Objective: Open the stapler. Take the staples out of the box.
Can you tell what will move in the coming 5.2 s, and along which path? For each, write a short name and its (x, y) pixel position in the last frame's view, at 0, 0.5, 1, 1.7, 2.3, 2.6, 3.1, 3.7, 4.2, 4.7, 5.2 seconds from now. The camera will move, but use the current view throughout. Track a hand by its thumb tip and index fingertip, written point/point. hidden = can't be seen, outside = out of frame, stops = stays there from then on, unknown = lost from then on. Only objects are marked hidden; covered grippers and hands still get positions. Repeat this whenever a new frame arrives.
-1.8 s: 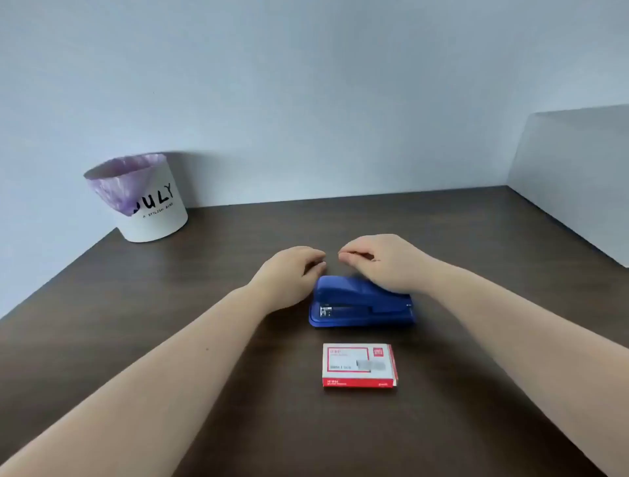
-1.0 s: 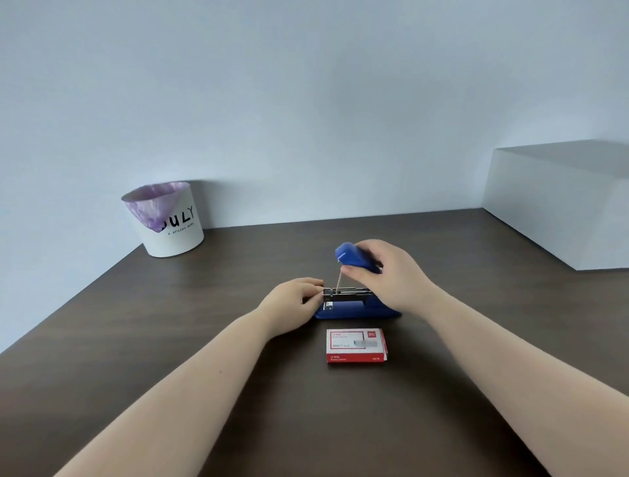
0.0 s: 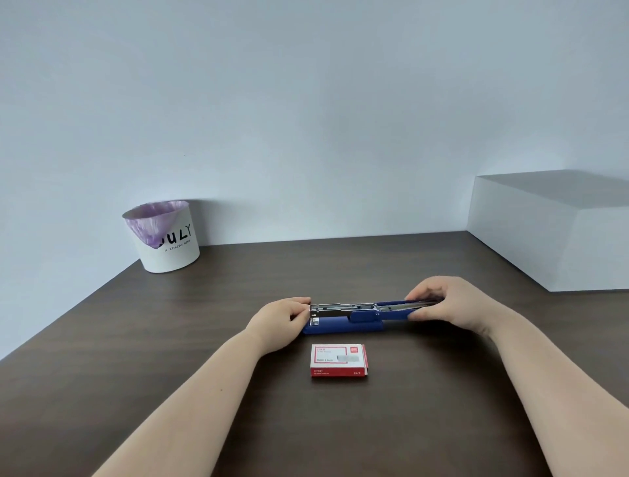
red and white staple box: (339, 360) (339, 360) (339, 360) (339, 360) (340, 353) (335, 336) (334, 325) (332, 328) (333, 342) (342, 344) (344, 346)
silver strip of staples: hidden hidden hidden hidden hidden hidden (366, 332) (363, 331) (388, 324) (373, 323) (396, 294)
left hand: (307, 311)/(307, 328) (295, 304)/(301, 304) (291, 303)/(297, 300) (318, 343)/(309, 333) (329, 372)/(330, 341) (318, 352)/(321, 324) (316, 340)/(321, 307) (316, 341)/(322, 312) (315, 356)/(321, 329) (323, 360)/(326, 332) (326, 360)/(330, 332)
right hand: (411, 324)/(408, 307) (386, 295)/(389, 281) (387, 293)/(386, 297) (365, 359)/(360, 333) (361, 363)/(353, 341) (380, 352)/(370, 330) (384, 353)/(374, 325) (367, 330)/(370, 340) (394, 311)/(389, 321) (376, 316)/(374, 321) (395, 294)/(386, 293)

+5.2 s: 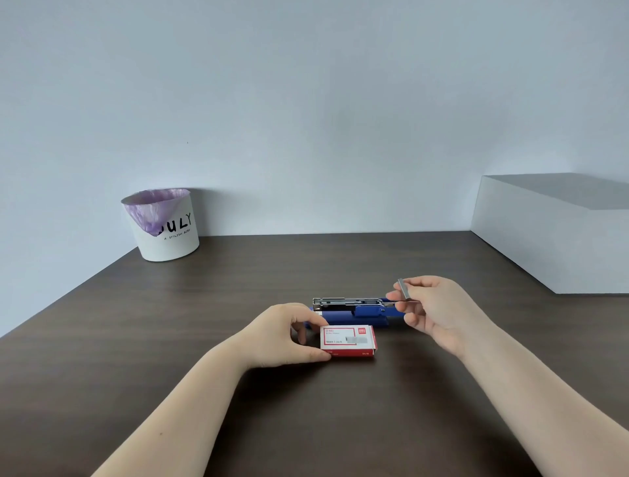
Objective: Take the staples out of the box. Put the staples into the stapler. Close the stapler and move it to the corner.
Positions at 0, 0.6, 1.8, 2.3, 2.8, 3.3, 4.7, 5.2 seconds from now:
silver strip of staples: (403, 289) (403, 285) (345, 287) (343, 298) (343, 301) hidden hidden hidden
left hand: (330, 354)/(334, 326) (330, 353)/(334, 325) (305, 319)/(304, 304) (314, 326)/(311, 306) (314, 326)/(314, 308) (314, 326)/(313, 308) (314, 329)/(314, 312) (314, 329)/(314, 313)
right hand: (402, 290)/(393, 288) (402, 287)/(393, 280) (343, 285)/(346, 288) (341, 295)/(345, 298) (341, 298)/(340, 298) (354, 294)/(351, 305) (344, 282)/(334, 260) (354, 307)/(356, 303)

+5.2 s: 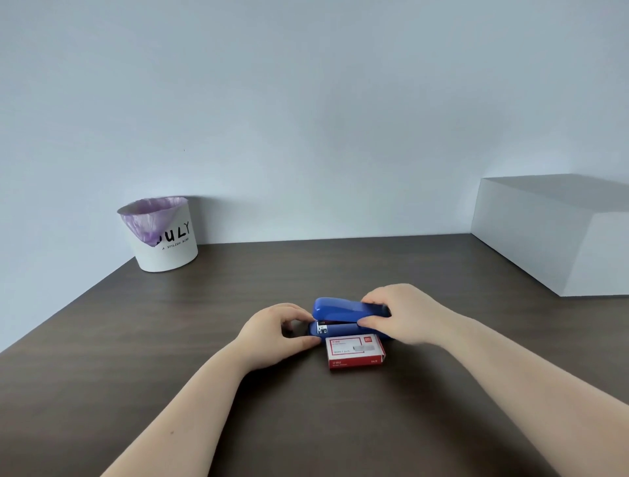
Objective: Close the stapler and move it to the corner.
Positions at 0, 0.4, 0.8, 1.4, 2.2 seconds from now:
blue stapler: (351, 318) (386, 300) (445, 273) (474, 242) (478, 233)
left hand: (319, 339)/(318, 323) (314, 309)/(313, 307) (375, 271)/(372, 280) (433, 258)/(424, 263) (438, 255)/(429, 264)
right hand: (359, 316)/(361, 312) (398, 299)/(406, 295) (462, 276)/(464, 279) (482, 245)/(488, 252) (483, 238)/(488, 236)

